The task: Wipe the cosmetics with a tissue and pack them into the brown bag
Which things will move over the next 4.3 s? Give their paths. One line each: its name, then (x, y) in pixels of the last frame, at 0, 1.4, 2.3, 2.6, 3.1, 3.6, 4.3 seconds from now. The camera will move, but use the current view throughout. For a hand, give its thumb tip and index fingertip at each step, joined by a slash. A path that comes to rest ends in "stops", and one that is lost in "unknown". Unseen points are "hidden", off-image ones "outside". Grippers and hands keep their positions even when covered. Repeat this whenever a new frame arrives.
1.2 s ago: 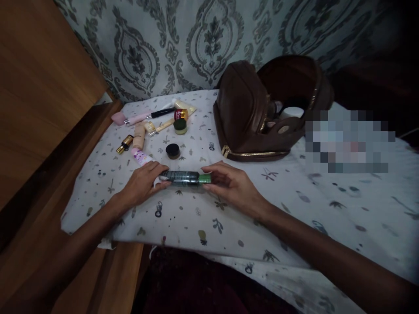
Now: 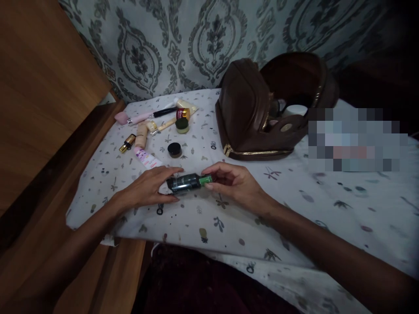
dark bottle with green cap: (189, 182) (184, 168) (205, 179) (205, 168) (199, 159) (209, 180) (191, 187)
white tissue: (165, 188) (169, 173) (178, 189) (171, 179) (179, 166) (188, 153) (165, 189)
left hand: (178, 198)/(184, 171) (195, 186)/(189, 152) (196, 200)/(195, 163) (199, 191)/(192, 160) (204, 177)/(191, 150) (205, 153)/(199, 157) (194, 169)/(191, 176)
right hand: (204, 186)/(202, 175) (207, 180)/(202, 169) (219, 174)/(214, 173) (224, 161)/(217, 159) (198, 162)/(192, 163) (197, 174)/(194, 176) (189, 201)/(189, 181)

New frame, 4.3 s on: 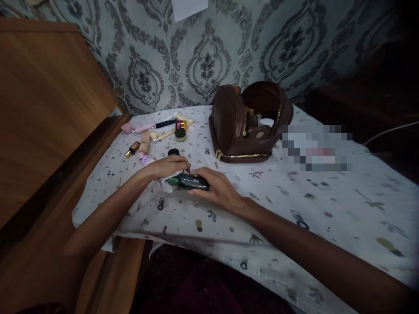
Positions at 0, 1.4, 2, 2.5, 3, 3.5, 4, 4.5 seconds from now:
dark bottle with green cap: (189, 181) (204, 159) (231, 163) (329, 134) (379, 51) (270, 88) (244, 98) (238, 107)
white tissue: (167, 183) (210, 190) (204, 196) (268, 162) hidden hidden hidden hidden
left hand: (191, 167)/(189, 173) (214, 163)/(206, 152) (234, 184)/(229, 164) (290, 151)/(284, 137) (262, 129)/(256, 113) (251, 136)/(239, 131) (253, 134)/(239, 127) (253, 133)/(240, 125)
right hand: (187, 192)/(187, 177) (211, 156)/(207, 163) (257, 149)/(250, 144) (386, 113)/(388, 96) (398, 35)/(394, 27) (281, 68)/(282, 67) (250, 82)/(251, 80) (243, 104)/(243, 106)

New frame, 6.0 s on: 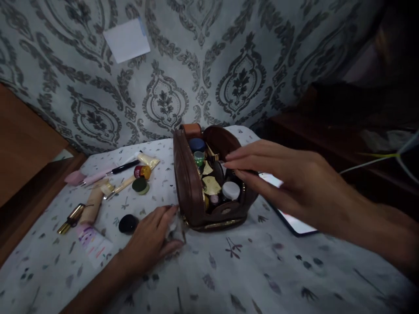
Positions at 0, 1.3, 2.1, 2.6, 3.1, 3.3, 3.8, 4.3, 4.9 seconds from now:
white tissue: (175, 227) hidden hidden hidden (74, 181) (78, 189) (92, 216) (114, 260) hidden
black tube with silver cap: (124, 167) (124, 167) (124, 167) (124, 167) (124, 167) (124, 167) (115, 162) (135, 251) (135, 258)
pale pink tube with silver cap: (98, 177) (98, 177) (98, 177) (97, 177) hidden hidden hidden (88, 186) (88, 186)
left hand: (180, 241)/(177, 210) (156, 246)/(160, 245) (96, 183)/(93, 177) (91, 186)/(87, 182) (89, 181)/(86, 175) (112, 175)/(110, 169) (110, 175)/(108, 168) (108, 260)/(119, 249) (122, 249)/(118, 256)
right hand: (239, 176)/(221, 175) (126, 264)/(138, 257) (131, 258)/(136, 258) (128, 266)/(135, 267) (123, 281)/(132, 279) (126, 279)/(133, 279) (125, 275)/(134, 275) (124, 273)/(136, 250) (122, 289)/(136, 262)

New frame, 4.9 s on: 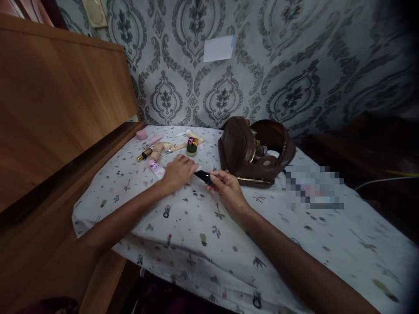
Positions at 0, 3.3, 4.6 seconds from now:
white tissue: hidden (209, 192) (192, 196)
black tube with silver cap: (202, 176) (213, 186) (205, 193)
left hand: (198, 167)/(194, 170) (223, 202)/(221, 191) (192, 198)/(199, 186)
right hand: (208, 175)/(206, 175) (249, 179)/(239, 164) (217, 194)/(221, 195)

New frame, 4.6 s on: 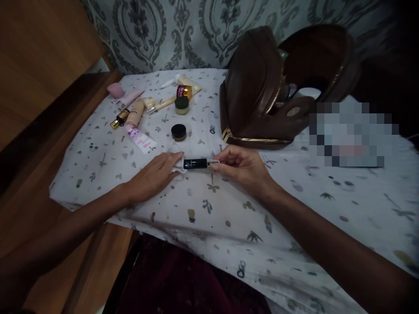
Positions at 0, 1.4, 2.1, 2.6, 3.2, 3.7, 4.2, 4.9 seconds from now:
white tissue: (178, 168) (176, 114) (229, 138) (235, 145) (214, 158) (276, 116) (289, 57) (286, 58)
black tube with silver cap: (195, 163) (198, 144) (222, 110) (236, 113) (246, 152) outside hidden outside
left hand: (178, 171)/(187, 155) (170, 94)/(172, 102) (234, 126)/(224, 134) (247, 133)/(236, 132) (236, 128)/(220, 152) (299, 30)/(276, 70) (293, 51)/(305, 44) (264, 67)/(328, 27)
right hand: (208, 166)/(215, 164) (217, 173)/(221, 166) (221, 163)/(225, 161) (218, 164)/(225, 166) (292, 132)/(266, 153) unknown

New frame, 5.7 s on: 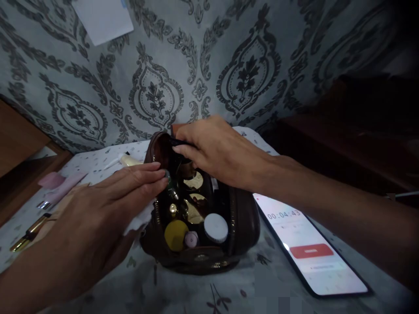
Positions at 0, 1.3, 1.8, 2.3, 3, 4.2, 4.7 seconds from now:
white tissue: (141, 220) (141, 217) (133, 222) (138, 220) (139, 215) (24, 195) (24, 194)
black tube with silver cap: (177, 148) (181, 162) hidden hidden hidden hidden hidden
left hand: (135, 215)/(170, 184) (137, 215)/(172, 185) (136, 213)/(168, 186) (136, 213)/(172, 185) (137, 209)/(177, 183) (11, 189)/(29, 182) (29, 192)/(41, 189)
right hand: (178, 147)/(184, 154) (189, 158)/(192, 168) (179, 158)/(177, 166) unknown

